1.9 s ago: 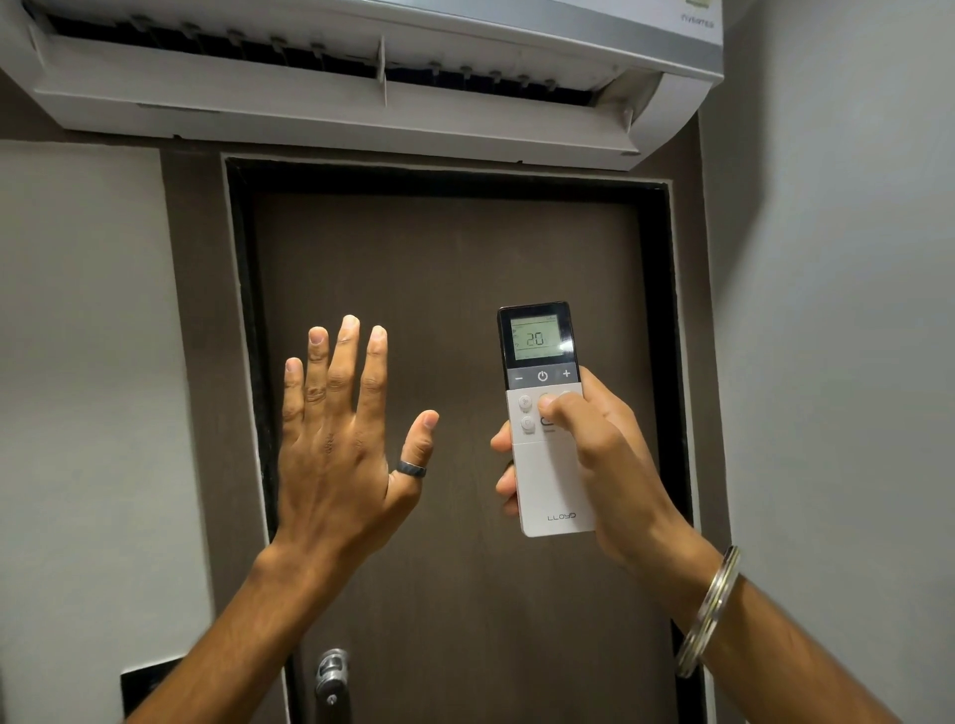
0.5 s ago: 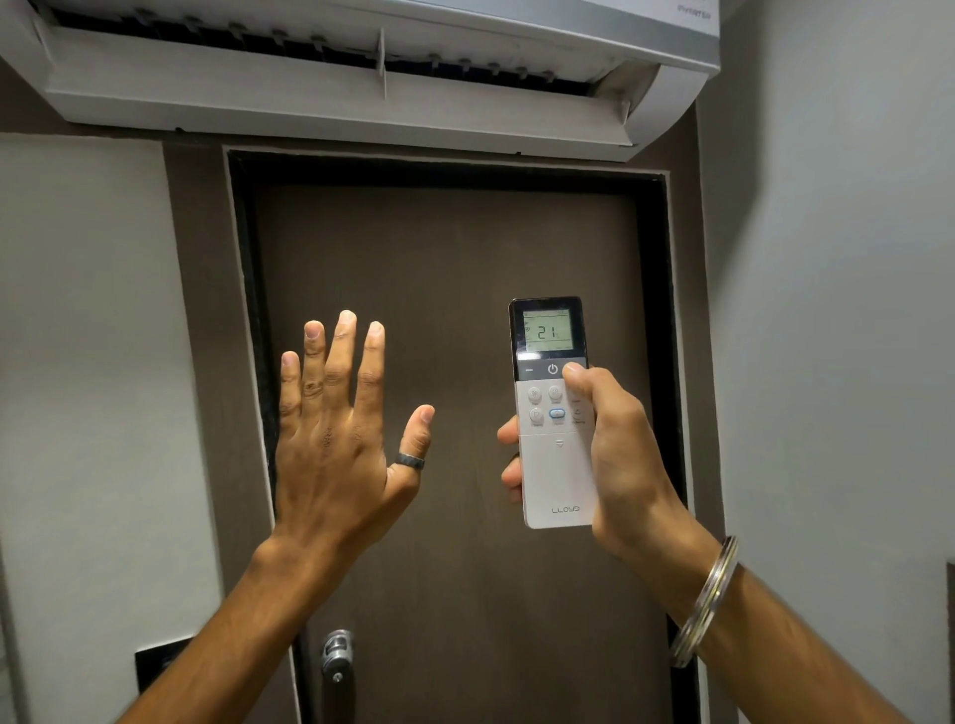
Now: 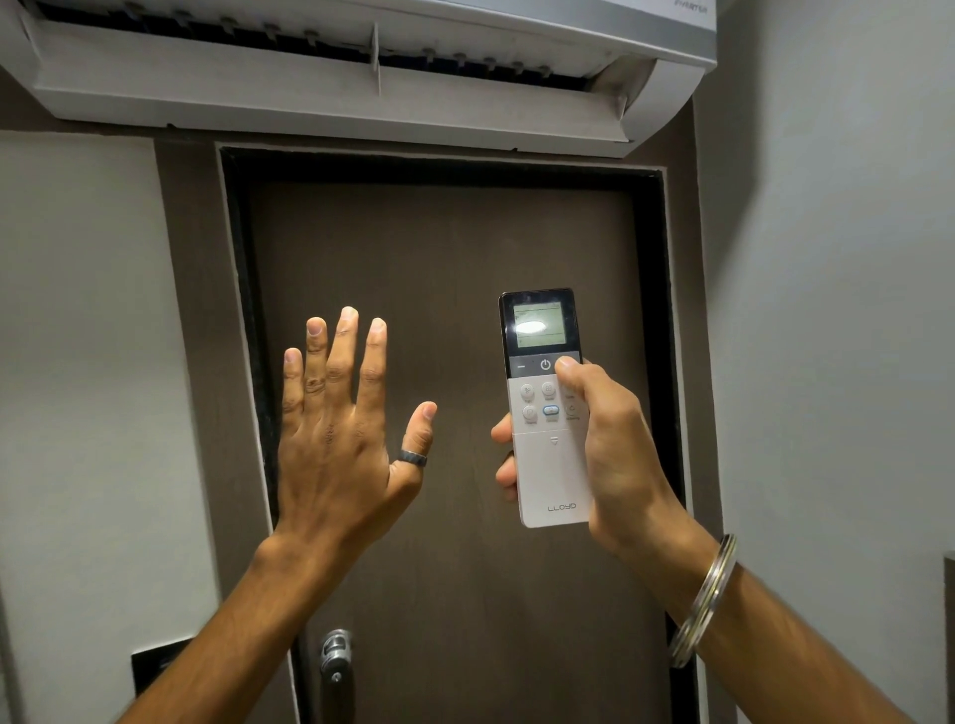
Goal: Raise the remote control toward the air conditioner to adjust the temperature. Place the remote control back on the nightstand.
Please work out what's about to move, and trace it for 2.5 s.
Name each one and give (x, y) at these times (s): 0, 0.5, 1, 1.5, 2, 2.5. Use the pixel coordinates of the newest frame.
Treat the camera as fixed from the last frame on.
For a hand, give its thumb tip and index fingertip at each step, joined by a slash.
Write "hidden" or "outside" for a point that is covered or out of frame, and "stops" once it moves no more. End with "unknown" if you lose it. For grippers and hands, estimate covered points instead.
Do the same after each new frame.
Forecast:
white and black air conditioner remote: (546, 408) (540, 408) (545, 403) (549, 398) (583, 413) outside
left hand: (423, 402)/(367, 320) (424, 401)/(369, 322) (422, 399)/(367, 320) (427, 396)/(372, 317) (481, 422)/(438, 349) outside/(626, 670)
right hand: (558, 364)/(512, 394) (557, 360)/(517, 392) (559, 357)/(514, 387) (499, 379)/(521, 371) (540, 427)/(614, 339) outside

